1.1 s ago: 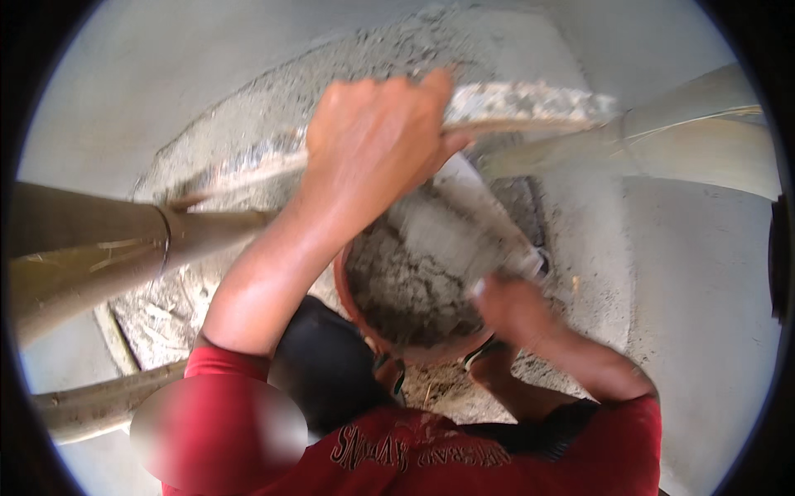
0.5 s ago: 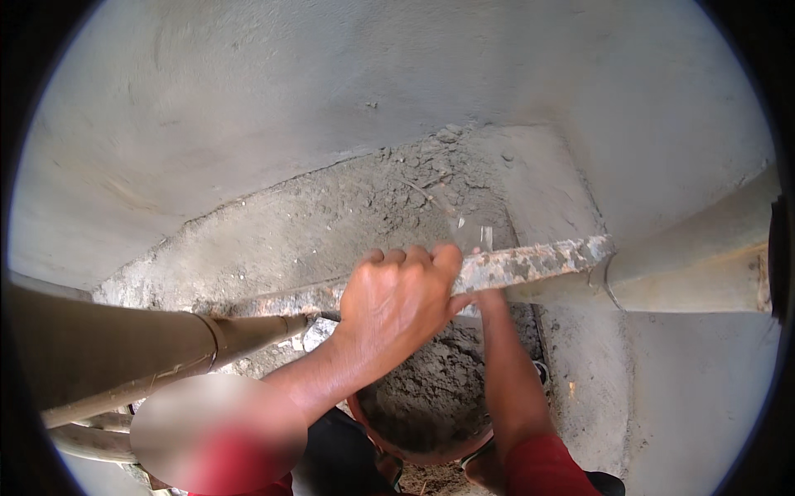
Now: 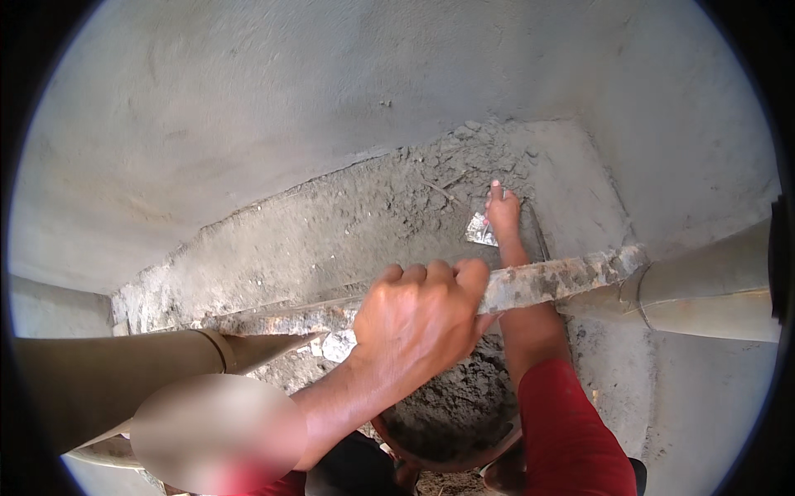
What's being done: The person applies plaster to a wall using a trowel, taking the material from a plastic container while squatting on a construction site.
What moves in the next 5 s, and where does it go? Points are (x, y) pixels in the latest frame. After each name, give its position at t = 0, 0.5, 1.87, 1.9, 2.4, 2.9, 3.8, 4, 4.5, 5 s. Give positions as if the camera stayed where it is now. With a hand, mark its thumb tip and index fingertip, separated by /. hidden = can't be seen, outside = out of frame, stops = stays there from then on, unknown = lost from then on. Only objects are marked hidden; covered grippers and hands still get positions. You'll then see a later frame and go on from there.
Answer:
rectangular metal plastering trowel: (483, 221) (501, 329) (473, 210) (455, 203) (447, 198) (459, 273) (423, 188) (422, 208) (443, 424) (343, 235)
left hand: (485, 315)/(458, 290) (477, 311)/(439, 288) (482, 313)/(452, 292) (476, 314)/(447, 292) (478, 318)/(457, 275) (365, 281)/(313, 229) (329, 264)/(309, 305) (331, 265)/(307, 300) (329, 268)/(306, 303) (313, 271)/(299, 309)
right hand: (493, 181)/(490, 198) (496, 318)/(506, 322) (446, 210)/(457, 218) (433, 221)/(447, 228) (426, 221)/(436, 225) (440, 255)/(450, 239) (417, 194)/(438, 181) (422, 226)/(451, 210) (467, 416)/(484, 432) (349, 229)/(367, 244)

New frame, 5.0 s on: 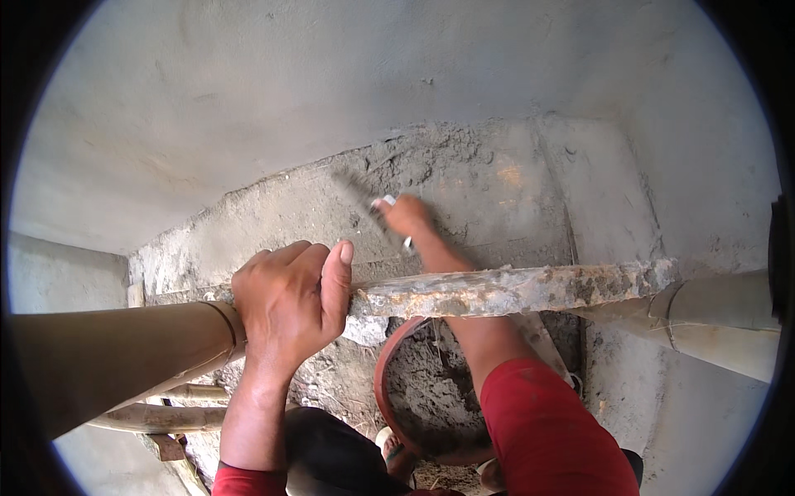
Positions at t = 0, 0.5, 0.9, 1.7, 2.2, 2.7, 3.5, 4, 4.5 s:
rectangular metal plastering trowel: (371, 208) (446, 249) (465, 160) (472, 292) (500, 357) (537, 357) (596, 416) (594, 404) (644, 381)
left hand: (341, 244)/(320, 283) (357, 244)/(324, 283) (349, 261)/(317, 297) (356, 242)/(323, 268) (429, 352)/(429, 312) (389, 203)/(377, 178) (455, 236)/(460, 222) (446, 264)/(465, 260) (461, 420)/(475, 409)
right hand: (378, 203)/(396, 220) (460, 251)/(483, 244) (474, 161)/(493, 154) (490, 276)/(516, 257) (523, 394)/(508, 380) (554, 398)/(561, 377) (601, 442)/(603, 445) (597, 427)/(598, 427) (639, 403)/(639, 406)

